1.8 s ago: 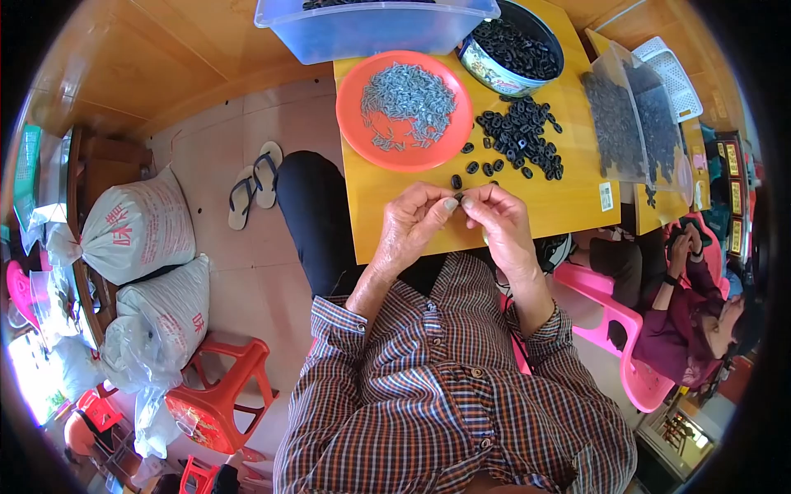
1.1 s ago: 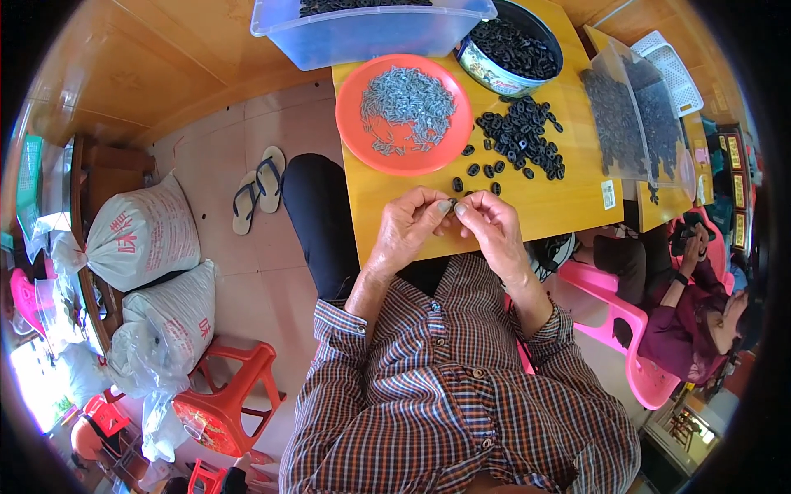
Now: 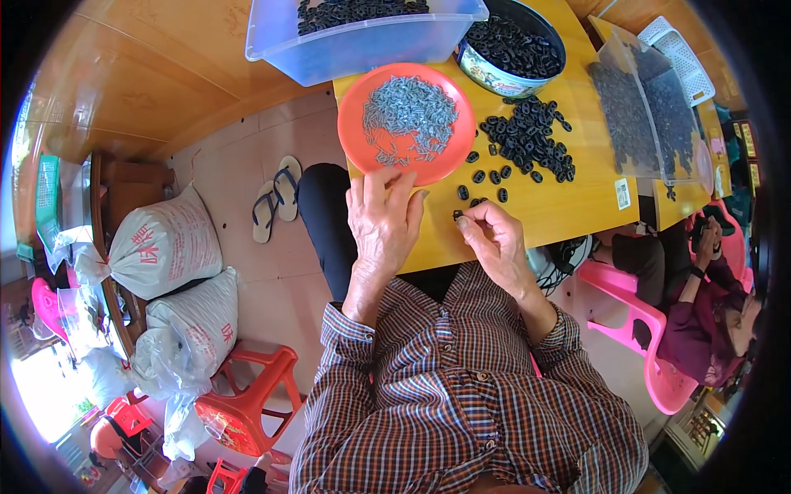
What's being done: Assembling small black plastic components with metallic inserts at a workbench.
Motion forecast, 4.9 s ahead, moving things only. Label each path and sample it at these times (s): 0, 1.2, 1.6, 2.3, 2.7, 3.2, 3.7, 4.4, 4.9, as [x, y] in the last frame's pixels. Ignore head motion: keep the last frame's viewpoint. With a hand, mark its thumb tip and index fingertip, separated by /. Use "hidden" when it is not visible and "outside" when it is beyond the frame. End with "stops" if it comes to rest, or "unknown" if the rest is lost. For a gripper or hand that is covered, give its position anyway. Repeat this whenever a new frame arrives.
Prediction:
left hand: [416, 196]/[412, 179] [422, 191]/[421, 177] [414, 188]/[411, 184] [444, 189]/[435, 172] [441, 193]/[426, 172] stops

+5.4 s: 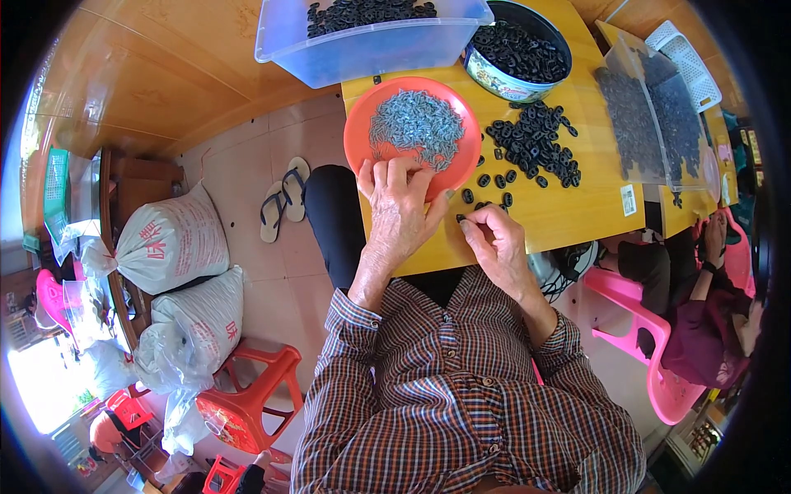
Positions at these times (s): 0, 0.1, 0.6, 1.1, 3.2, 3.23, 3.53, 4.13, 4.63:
left hand: [440, 195]/[431, 174] [441, 195]/[432, 173] [442, 194]/[436, 178] [444, 197]/[434, 180] [435, 212]/[433, 193] [436, 213]/[434, 194] [440, 215]/[437, 197] [442, 217]/[439, 199] [442, 221]/[441, 208]
right hand: [468, 225]/[472, 223] [468, 225]/[472, 223] [467, 225]/[471, 223] [467, 225]/[471, 223] [458, 216]/[456, 211] [458, 216]/[457, 211] [460, 218]/[458, 213] [462, 223]/[461, 217] [461, 227]/[465, 227]

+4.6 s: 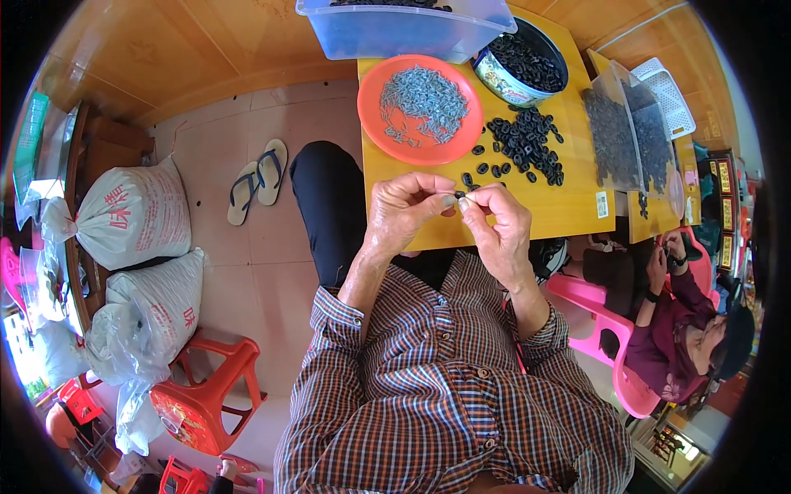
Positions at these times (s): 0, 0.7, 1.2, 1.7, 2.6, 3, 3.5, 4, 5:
small black plastic plunger: [460, 195] [466, 190] [468, 189] [464, 192] [468, 200] [488, 199] [494, 197] [500, 195] hidden
left hand: [447, 198]/[448, 185] [451, 196]/[454, 178] [451, 192]/[455, 186] [450, 190]/[450, 195] [456, 200]/[457, 204] [450, 196]/[456, 189] [455, 194]/[466, 180] [458, 183]/[466, 180] [447, 185]/[460, 181]
right hand: [467, 204]/[471, 204] [469, 200]/[471, 198] [473, 197]/[471, 196] [469, 200]/[471, 201] [474, 206]/[473, 213] [493, 204]/[490, 210] unknown

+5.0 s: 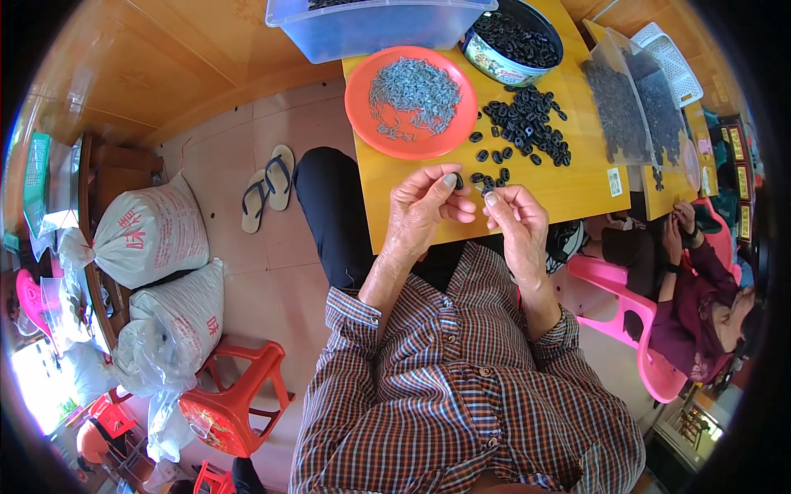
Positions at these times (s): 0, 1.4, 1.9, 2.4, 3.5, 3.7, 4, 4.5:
left hand: [446, 177]/[459, 172] [462, 195]/[465, 171] [454, 186]/[457, 168] [453, 184]/[455, 174] [454, 187]/[455, 167] [451, 187]/[454, 166] [452, 187]/[454, 164] [459, 193]/[459, 181]

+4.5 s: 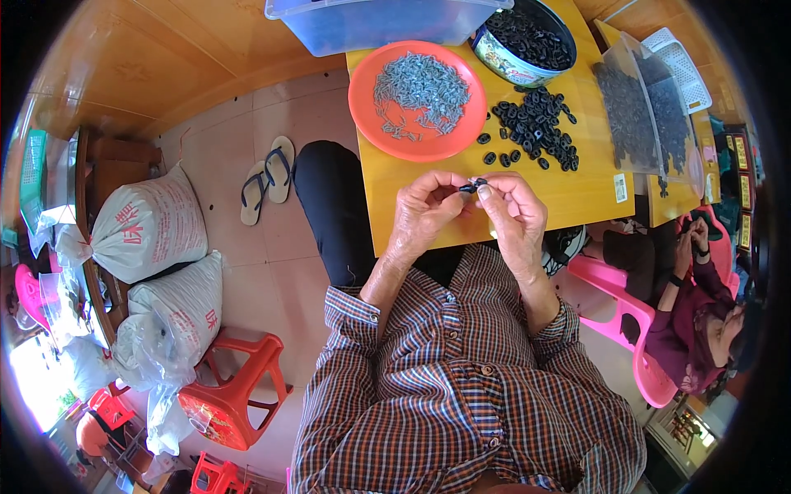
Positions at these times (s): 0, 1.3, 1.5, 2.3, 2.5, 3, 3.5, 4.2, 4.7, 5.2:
left hand: [464, 196]/[464, 184] [461, 195]/[461, 170] [462, 196]/[463, 170] [465, 197]/[467, 174] [465, 196]/[467, 175] [466, 197]/[469, 175] [466, 200]/[471, 179] [467, 203]/[474, 183] [469, 206]/[478, 188] [470, 209]/[477, 193]
right hand: [485, 193]/[483, 185] [484, 194]/[485, 196] [484, 194]/[484, 195] [482, 194]/[482, 195] [480, 193]/[480, 195] [480, 194]/[480, 198] [481, 196]/[480, 200] [482, 199]/[482, 201] stops

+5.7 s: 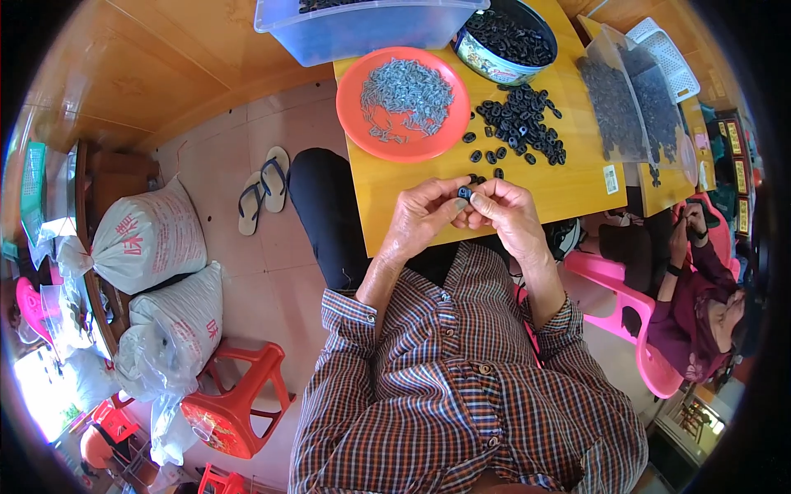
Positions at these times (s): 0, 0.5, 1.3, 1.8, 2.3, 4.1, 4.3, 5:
left hand: [461, 201]/[466, 183] [455, 202]/[456, 185] [438, 169]/[424, 148] [441, 160]/[425, 139] [432, 155]/[433, 146] [450, 194]/[450, 194] [437, 186]/[434, 185] [436, 182]/[434, 181]
right hand: [477, 196]/[471, 199] [484, 201]/[486, 196] [480, 178]/[484, 172] [486, 190]/[490, 185] [485, 188]/[489, 184] [486, 198]/[488, 192] [493, 188]/[493, 182] [509, 151]/[507, 143]

